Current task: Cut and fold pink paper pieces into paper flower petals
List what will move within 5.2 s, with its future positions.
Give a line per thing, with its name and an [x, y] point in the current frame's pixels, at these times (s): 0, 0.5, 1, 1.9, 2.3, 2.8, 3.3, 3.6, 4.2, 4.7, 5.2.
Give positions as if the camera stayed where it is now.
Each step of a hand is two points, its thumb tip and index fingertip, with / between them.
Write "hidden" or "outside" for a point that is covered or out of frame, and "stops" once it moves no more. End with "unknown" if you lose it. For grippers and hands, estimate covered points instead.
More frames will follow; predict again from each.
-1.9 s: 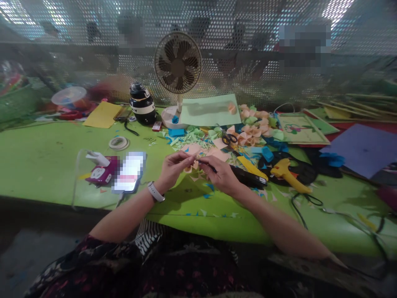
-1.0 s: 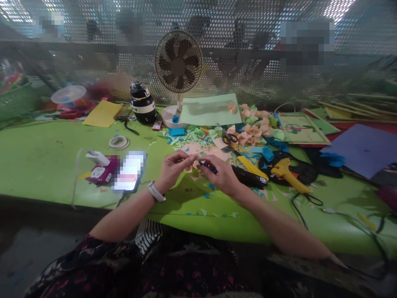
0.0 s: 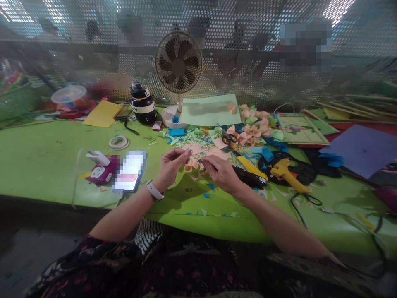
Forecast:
folded pink paper petal piece: [192, 166] [192, 166] [192, 166] [192, 166] [192, 166] [192, 166] [192, 166] [192, 166] [192, 166] [191, 165] [201, 162]
small pink paper strip: [190, 153] [187, 149] [198, 159] [202, 166] [203, 164] [203, 161] [203, 162] [203, 162] [197, 182] hidden hidden
left hand: [191, 153]/[187, 155] [190, 149]/[186, 150] [199, 162]/[197, 161] [198, 166]/[199, 168] [200, 166]/[199, 166] [201, 166]/[203, 164] [201, 166]/[204, 165] [202, 168]/[203, 161] [184, 149]/[185, 149] [189, 167]/[193, 160] [196, 165]/[196, 157]
right hand: [202, 163]/[198, 162] [220, 151]/[219, 151] [218, 152]/[215, 150] [207, 168]/[205, 168] [208, 163]/[207, 155] [206, 164]/[200, 161] [207, 165]/[199, 164] [206, 165]/[200, 164] [200, 184]/[198, 187] [210, 165]/[207, 168] [210, 163]/[207, 156]

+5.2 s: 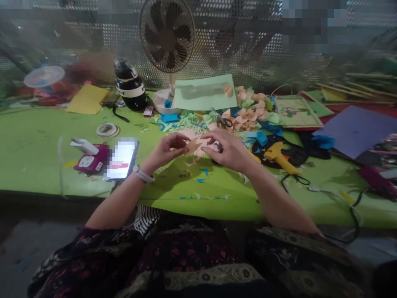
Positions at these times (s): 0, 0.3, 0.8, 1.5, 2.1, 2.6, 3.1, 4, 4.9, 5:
yellow hot glue gun: [279, 156] [279, 156] [279, 156] [279, 156] [279, 156] [276, 153] [258, 151] [206, 145] stops
folded pink paper petal piece: [194, 146] [190, 139] [194, 142] [188, 141] [184, 137] [187, 137] [182, 135] stops
left hand: [189, 150]/[189, 142] [187, 143]/[181, 136] [194, 151]/[188, 146] [190, 142]/[187, 146] [182, 136]/[181, 136] [184, 137]/[181, 136] [183, 134]/[178, 137] [180, 131]/[175, 141] stops
right hand: [204, 148]/[201, 141] [199, 146]/[199, 136] [201, 142]/[201, 139] [210, 135]/[208, 135] [251, 125]/[251, 126] [275, 163]/[278, 154] unknown

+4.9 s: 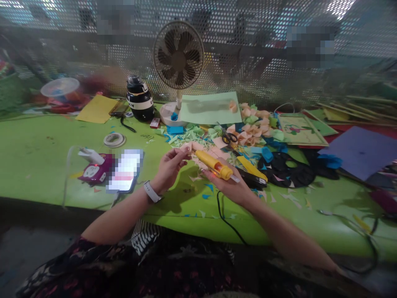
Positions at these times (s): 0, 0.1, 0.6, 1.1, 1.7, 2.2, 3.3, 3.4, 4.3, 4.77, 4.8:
yellow hot glue gun: [213, 165] [213, 165] [214, 165] [214, 166] [215, 175] [283, 167] [281, 175] stops
small pink paper strip: hidden hidden hidden hidden hidden hidden [193, 180] [193, 180] [184, 192] [199, 166] [199, 165]
left hand: [189, 149]/[183, 155] [189, 149]/[183, 155] [189, 149]/[184, 154] [189, 149]/[184, 154] [188, 148]/[181, 154] [190, 151]/[185, 151] [187, 146]/[183, 151] [188, 146]/[184, 151] [187, 146]/[184, 151] [194, 155]/[188, 157] [195, 155]/[188, 157]
right hand: [203, 171]/[206, 167] [203, 171]/[205, 166] [204, 171]/[208, 172] [203, 172]/[210, 173] [210, 182]/[218, 179] [274, 175]/[288, 153] [199, 187]/[195, 184] [198, 187]/[195, 185] [185, 189]/[184, 192] [201, 168]/[199, 168] [201, 168]/[199, 168]

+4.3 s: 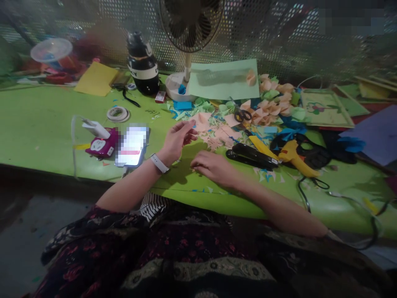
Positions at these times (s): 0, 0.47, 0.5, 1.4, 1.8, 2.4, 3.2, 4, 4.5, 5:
folded pink paper petal piece: [198, 123] [205, 128] [205, 127] [212, 136] [213, 137] [212, 135] [210, 134] [211, 136] [211, 135] [194, 132]
small pink paper strip: [192, 169] [211, 142] [211, 141] [215, 139] [215, 141] [214, 141] [219, 136] [213, 139] [214, 138] [219, 136]
left hand: [197, 121]/[194, 127] [206, 130]/[198, 133] [206, 130]/[198, 133] [213, 142]/[213, 138] [213, 143]/[212, 142] [212, 142]/[212, 140] [210, 134]/[206, 133] [210, 137]/[209, 137] [212, 138]/[209, 137] [188, 126]/[187, 123]
right hand: [194, 167]/[192, 170] [213, 144]/[210, 145] [213, 144]/[210, 144] [219, 141]/[216, 129] [219, 141]/[214, 130] [216, 144]/[212, 140] [220, 136]/[217, 137] [213, 143]/[206, 139] [215, 140]/[211, 140] [219, 136]/[216, 138]

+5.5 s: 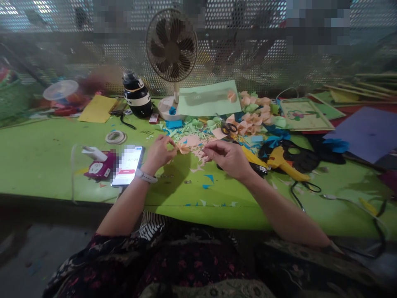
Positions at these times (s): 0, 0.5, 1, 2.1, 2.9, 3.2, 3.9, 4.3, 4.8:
folded pink paper petal piece: [184, 148] [188, 148] [193, 153] [198, 147] [198, 150] stops
small pink paper strip: [203, 150] [197, 155] hidden hidden hidden hidden hidden hidden hidden
left hand: [174, 149]/[174, 146] [184, 149]/[183, 150] [189, 155]/[188, 158] [194, 153]/[193, 154] [195, 155]/[194, 156] [195, 155]/[195, 157] stops
right hand: [202, 151]/[201, 152] [198, 157]/[195, 157] [197, 161]/[193, 162] [203, 153]/[202, 154] [202, 154]/[203, 156] stops

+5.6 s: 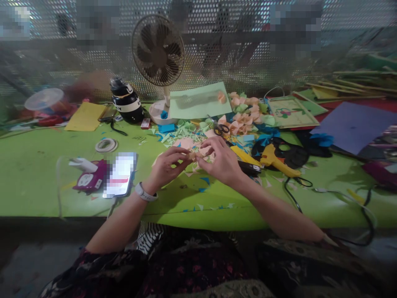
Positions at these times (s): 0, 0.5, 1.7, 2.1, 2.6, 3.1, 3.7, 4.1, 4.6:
folded pink paper petal piece: [195, 154] [194, 152] [192, 144] [197, 138] [227, 114] [267, 100] hidden hidden hidden
left hand: [190, 162]/[191, 161] [189, 160]/[190, 159] [182, 153]/[189, 149] [180, 151]/[184, 145] [179, 151]/[184, 150] [181, 154]/[186, 152] [181, 156]/[187, 153] [183, 157]/[189, 155] [183, 157]/[190, 155]
right hand: [198, 156]/[203, 149] [199, 155]/[200, 150] [204, 149]/[195, 147] [206, 146]/[198, 140] [224, 129]/[225, 115] [250, 114]/[249, 113] [216, 148]/[216, 147] [212, 157]/[213, 146] [212, 147]/[215, 144]

